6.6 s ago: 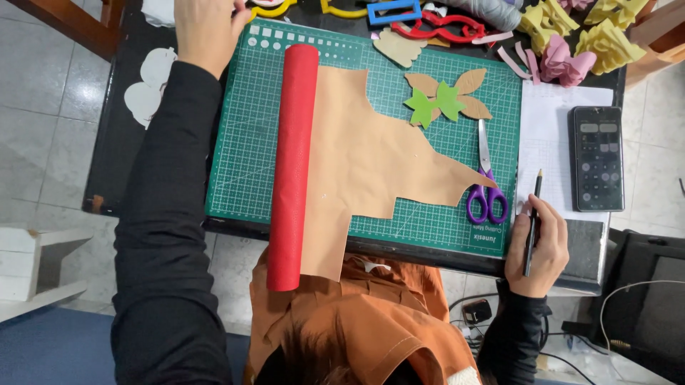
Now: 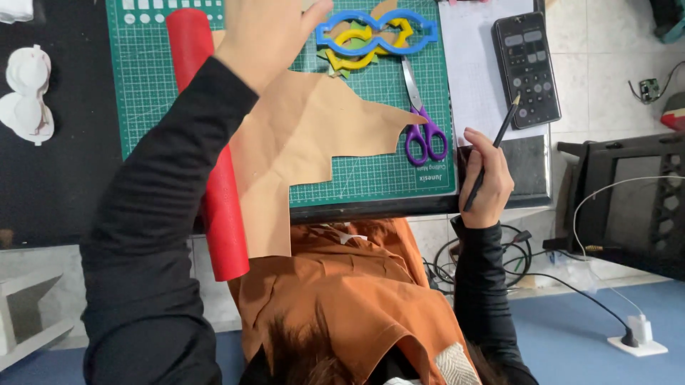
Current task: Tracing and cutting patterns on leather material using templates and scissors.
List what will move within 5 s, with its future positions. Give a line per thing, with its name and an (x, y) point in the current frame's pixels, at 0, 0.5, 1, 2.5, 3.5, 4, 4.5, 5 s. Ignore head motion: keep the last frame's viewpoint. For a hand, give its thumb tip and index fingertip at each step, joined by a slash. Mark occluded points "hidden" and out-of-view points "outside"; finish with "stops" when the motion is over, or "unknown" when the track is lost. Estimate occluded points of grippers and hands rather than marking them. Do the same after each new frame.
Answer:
black pencil: (492, 153) (487, 135) (495, 146) (499, 27) (447, 36) (452, 76) (459, 113) (458, 122)
yellow bow-shaped template: (366, 45) (366, 45) (366, 45) (366, 45) (379, 44) (368, 93) (384, 107) (385, 107)
blue bow-shaped template: (376, 33) (376, 33) (376, 33) outside outside stops
purple-handled scissors: (420, 115) (454, 114) (463, 122) (473, 109) stops
right hand: (470, 152)/(467, 137) (445, 148)/(462, 132) (457, 148)/(472, 135) (450, 38)/(474, 22) (423, 44)/(434, 32) (416, 115)/(434, 101) (417, 131)/(441, 125) (420, 133)/(445, 128)

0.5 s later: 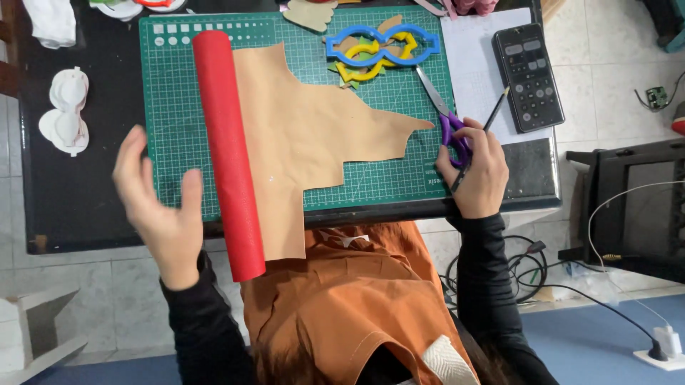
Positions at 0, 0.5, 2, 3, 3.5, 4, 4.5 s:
black pencil: (481, 139) (490, 149) (486, 36) (439, 47) (443, 84) (453, 119) (452, 127)
yellow bow-shaped template: (375, 57) (375, 57) (375, 57) (373, 58) (363, 103) (380, 116) (381, 116)
blue bow-shaped template: (382, 46) (382, 46) (378, 10) (330, 15) stops
purple-handled scissors: (447, 120) (457, 127) (463, 114) stops
left hand: (200, 168)/(149, 138) (83, 293)/(125, 257) (268, 162)/(215, 103) (260, 162)/(224, 111) (335, 118)/(330, 67) (354, 130)/(356, 96) (356, 127)/(358, 95)
right hand: (441, 153)/(456, 137) (453, 153)/(467, 139) (440, 49)/(461, 33) (416, 57)/(426, 44) (411, 123)/(427, 108) (413, 138)/(436, 131) (416, 139)/(440, 133)

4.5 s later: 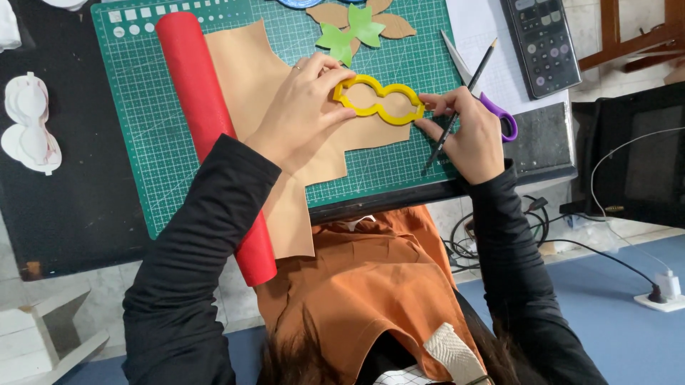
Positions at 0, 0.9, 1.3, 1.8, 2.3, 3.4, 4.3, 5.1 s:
black pencil: (459, 107) (457, 108) (455, 108) (455, 104) (500, 89) (416, 86) (411, 85) (437, 49)
left hand: (352, 114)/(352, 77) (353, 110)/(350, 76) (350, 111)/(348, 79) (364, 110)/(366, 76) (370, 111)/(372, 75) stops
right hand: (419, 123)/(445, 115) (419, 122)/(444, 113) (417, 122)/(442, 114) (424, 123)/(443, 114) (475, 79)/(474, 56) (372, 85)/(387, 81) (366, 87)/(382, 85) (392, 81)/(408, 71)

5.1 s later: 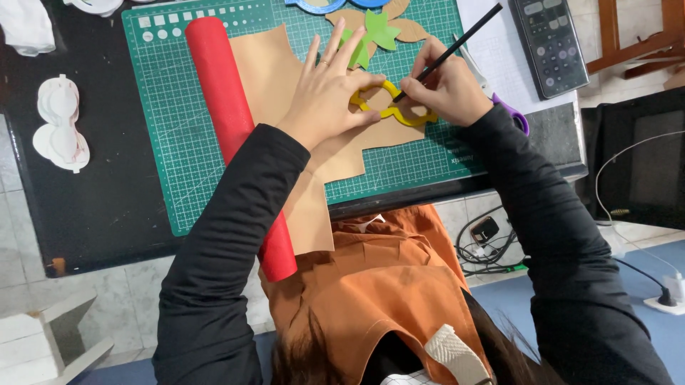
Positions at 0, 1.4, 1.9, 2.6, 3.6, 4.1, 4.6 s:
black pencil: (447, 52) (429, 84) (436, 119) (466, 100) (480, 117) (462, 109) (478, 89)
right hand: (403, 84)/(418, 75) (382, 86)/(400, 83) (401, 101)/(414, 102) (421, 96)/(437, 94) (441, 110)/(454, 109) (418, 103)/(436, 102) (431, 104)/(445, 99)

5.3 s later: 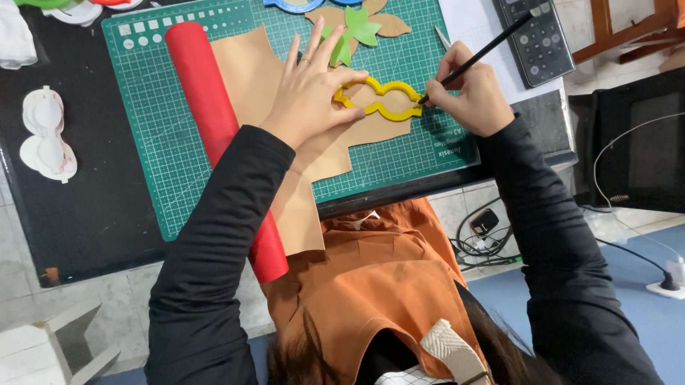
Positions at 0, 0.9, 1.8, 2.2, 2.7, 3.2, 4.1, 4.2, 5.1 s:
black pencil: (476, 57) (441, 133) (444, 140) (444, 140) (444, 138) (444, 139) (444, 139) (444, 139) (399, 118)
yellow bow-shaped template: (379, 97) (369, 123) (373, 128) (373, 127) (374, 120) (373, 123) (373, 125) (374, 124) (362, 125)
left hand: (365, 113)/(364, 77) (353, 142)/(351, 108) (358, 148)/(359, 107) (357, 147)/(358, 106) (352, 137)/(354, 100) (351, 139)/(355, 102) (361, 138)/(354, 104) (361, 138)/(355, 104) (365, 135)/(350, 110)
right hand: (432, 86)/(441, 79) (411, 133)/(416, 109) (413, 134)/(417, 117) (412, 133)/(416, 116) (413, 138)/(419, 115) (412, 142)/(419, 120) (412, 144)/(418, 123) (415, 143)/(419, 121) (355, 117)/(370, 112)

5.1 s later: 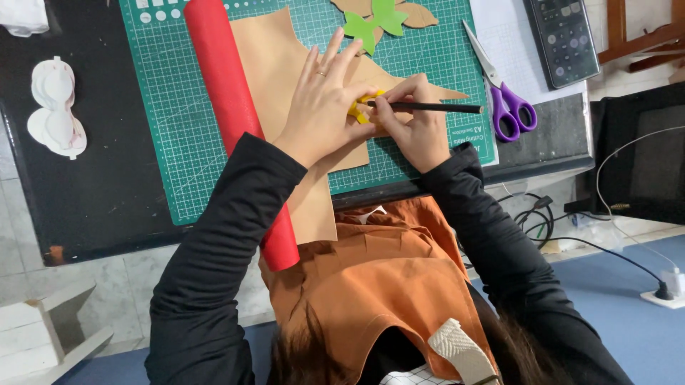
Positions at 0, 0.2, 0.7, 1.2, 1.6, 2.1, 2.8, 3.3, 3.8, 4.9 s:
black pencil: (424, 106) (420, 109) (419, 104) (438, 78) (453, 65) (447, 87) (431, 114) (450, 131) (470, 110) (479, 126)
right hand: (378, 103)/(394, 98) (374, 105)/(388, 101) (374, 105)/(388, 102) (395, 104)/(408, 99) (407, 96)/(420, 90) (396, 97)/(413, 91) (391, 104)/(405, 103) (408, 116)/(425, 119) (421, 105)/(438, 104) (428, 118)/(446, 119)

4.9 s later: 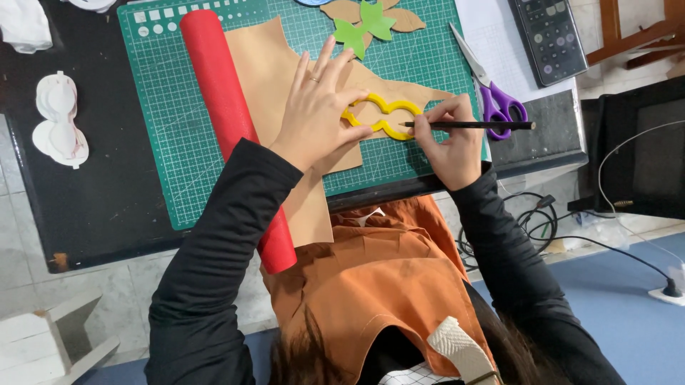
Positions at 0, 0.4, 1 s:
black pencil: (468, 125) (452, 121) (476, 71)
right hand: (418, 119)/(435, 119) (406, 118)/(424, 117) (429, 105)/(441, 98)

